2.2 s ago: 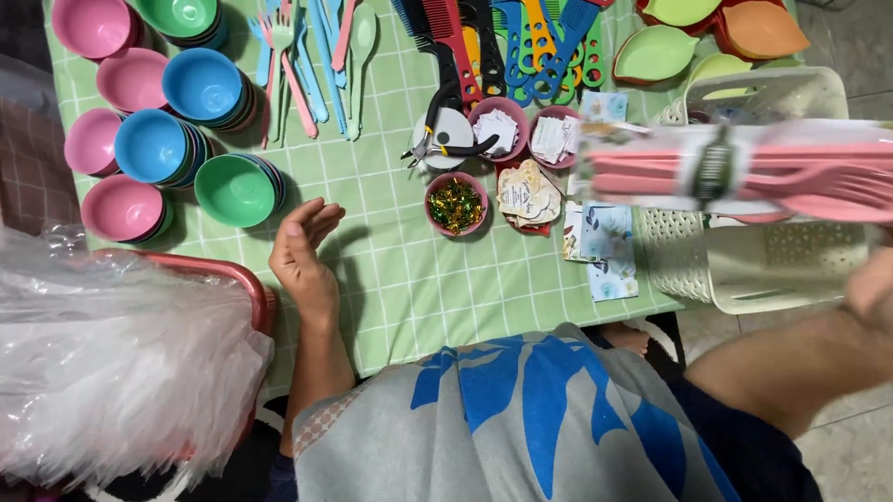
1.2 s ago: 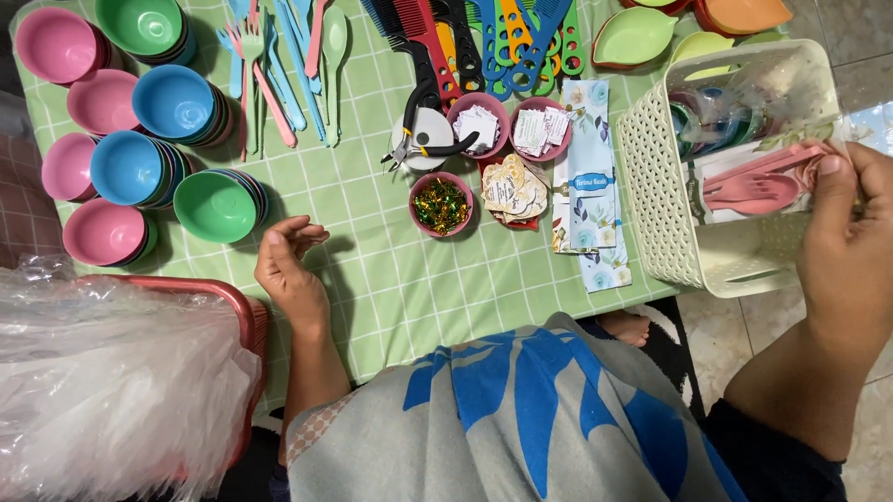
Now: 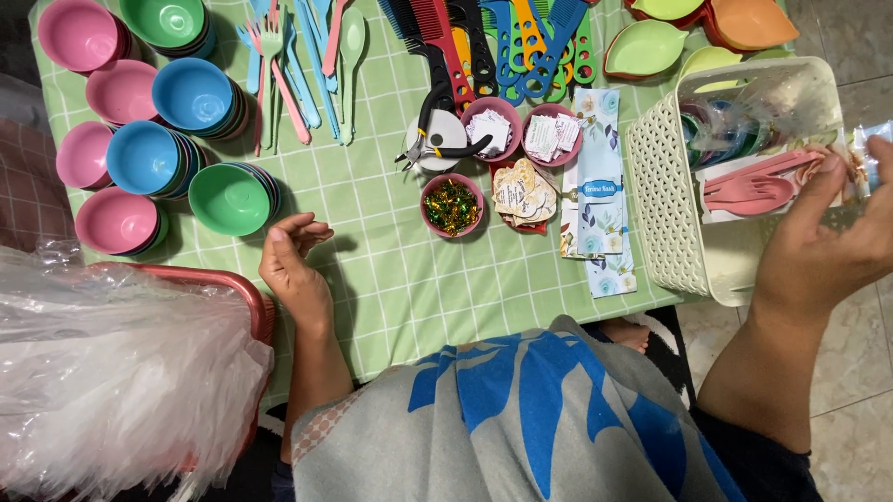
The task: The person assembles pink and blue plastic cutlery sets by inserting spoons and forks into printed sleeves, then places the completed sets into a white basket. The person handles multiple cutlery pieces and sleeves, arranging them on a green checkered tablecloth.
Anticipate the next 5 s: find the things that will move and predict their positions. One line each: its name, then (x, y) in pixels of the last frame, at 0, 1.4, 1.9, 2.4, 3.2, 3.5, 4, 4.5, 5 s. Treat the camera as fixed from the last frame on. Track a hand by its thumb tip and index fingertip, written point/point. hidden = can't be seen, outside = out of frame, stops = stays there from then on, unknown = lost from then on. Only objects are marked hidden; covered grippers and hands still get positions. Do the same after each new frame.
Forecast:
blue floral printed sleeve: (600, 173) (523, 127) (432, 190) (440, 185) (445, 193) (443, 207) (448, 220) (440, 228) (461, 219)
left hand: (274, 233)/(309, 220) (408, 260)/(395, 221) (429, 238)/(428, 241) (439, 246)/(438, 234) (442, 255)/(438, 251) (441, 267)/(441, 257) (420, 250)/(424, 250) (413, 253)/(418, 252) (400, 269)/(406, 257)

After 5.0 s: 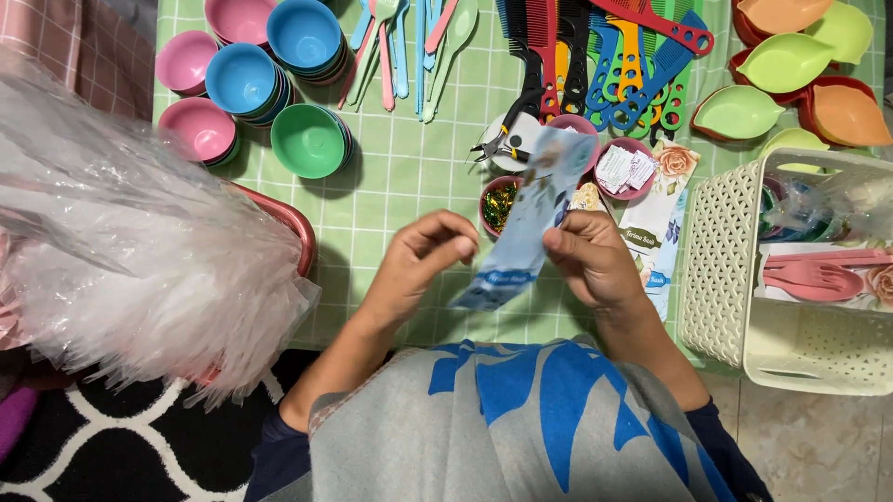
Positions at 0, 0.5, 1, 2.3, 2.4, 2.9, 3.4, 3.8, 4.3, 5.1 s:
blue floral printed sleeve: (533, 216) (535, 217) (600, 193) (710, 143) (782, 116) (793, 70) (769, 77) (717, 49) (581, 68) (478, 89)
clear plastic bag: hidden (218, 182) (378, 177) (496, 180) (497, 187) (489, 201) (486, 199) (486, 194) (473, 218) (439, 232)
left hand: (467, 245)/(474, 236) (256, 223)/(270, 185) (389, 201)/(394, 187) (500, 147)/(502, 146) (497, 147)/(503, 148) (501, 160)/(507, 159) (501, 163)/(498, 166) (491, 147)/(490, 154) (488, 160)/(480, 164) (460, 149)/(504, 165)
right hand: (545, 238)/(538, 238) (554, 225)/(547, 227) (618, 202)/(607, 196) (720, 161)/(702, 151) (853, 124)/(822, 79) (874, 88)/(847, 47) (832, 91)/(804, 71) (752, 57)/(740, 82) (608, 56)/(605, 55) (528, 5)/outside

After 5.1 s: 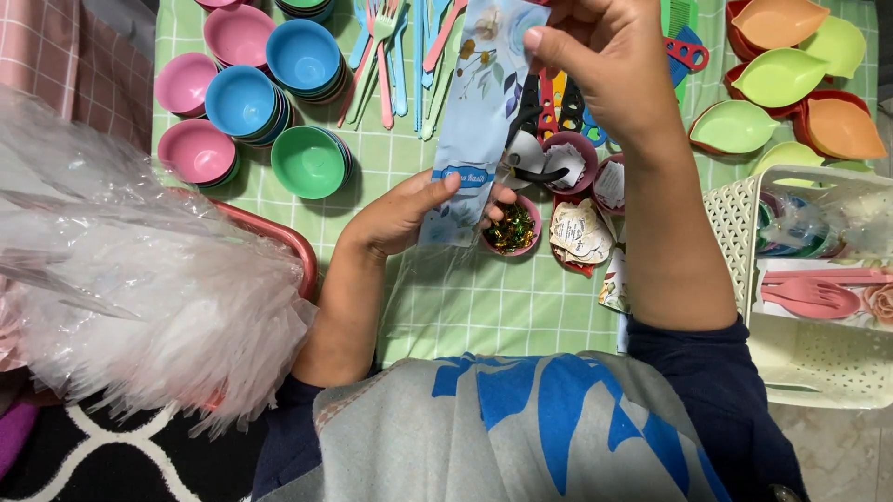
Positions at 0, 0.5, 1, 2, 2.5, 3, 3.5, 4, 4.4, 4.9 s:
blue floral printed sleeve: (477, 119) (436, 196) (433, 173) (425, 178) (422, 177) (421, 184) (422, 185) (422, 174) (434, 103) (420, 127)
clear plastic bag: (440, 258) (432, 236) (430, 209) (424, 202) (421, 201) (419, 208) (421, 211) (420, 201) (431, 129) (420, 152)
blue plastic spoon: hidden hidden hidden (439, 23) (449, 21) (462, 19) (424, 110) (430, 126) (441, 47) (441, 34)
left hand: (460, 178)/(503, 189) (393, 124)/(471, 127) (394, 123)/(475, 148) (392, 118)/(458, 142) (389, 114)/(453, 143) (389, 116)/(454, 142) (390, 117)/(457, 140) (391, 118)/(458, 140) (397, 123)/(457, 137) (390, 117)/(449, 130)
right hand: (525, 38)/(536, 19) (452, 112)/(452, 115) (451, 86)/(445, 79) outside unknown

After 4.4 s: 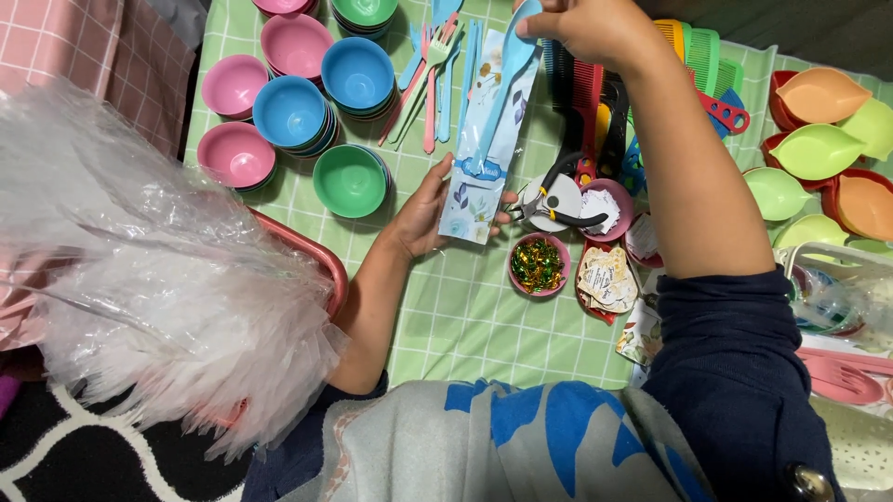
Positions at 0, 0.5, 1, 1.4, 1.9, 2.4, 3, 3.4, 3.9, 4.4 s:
blue floral printed sleeve: (487, 139) (469, 161) (471, 164) (473, 162) (470, 192) (482, 159) (472, 161) (480, 158) (474, 166) (460, 180)
clear plastic bag: (480, 165) (465, 186) (466, 188) (467, 185) (465, 211) (477, 175) (469, 173) (476, 170) (471, 175) (460, 187)
blue plastic spoon: (502, 86) (506, 75) (492, 92) (500, 95) (495, 129) (512, 93) (516, 80) (510, 89) (494, 129) (479, 165)
right hand: (523, 29)/(561, 24) (533, 10)/(537, 16) (508, 34)/(495, 23) (521, 36)/(511, 31) (509, 75)/(499, 69) (519, 61)/(513, 38) (528, 31)/(515, 19) (519, 43)/(508, 31) (505, 77)/(490, 82) (481, 119)/(469, 130)

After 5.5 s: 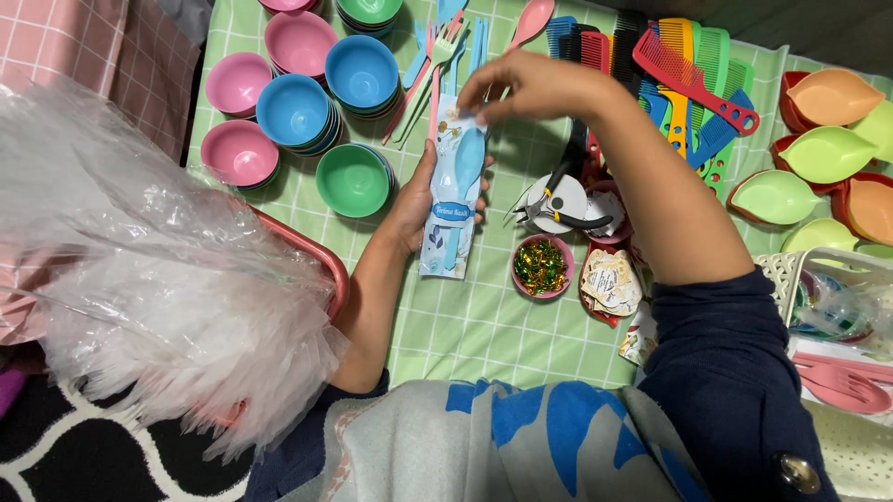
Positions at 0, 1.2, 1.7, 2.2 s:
blue plastic fork: (451, 79) (471, 55) (494, 63) (523, 48)
right hand: (478, 114)/(463, 107) (464, 67)/(491, 55) (480, 56)/(499, 54) outside/(548, 8)

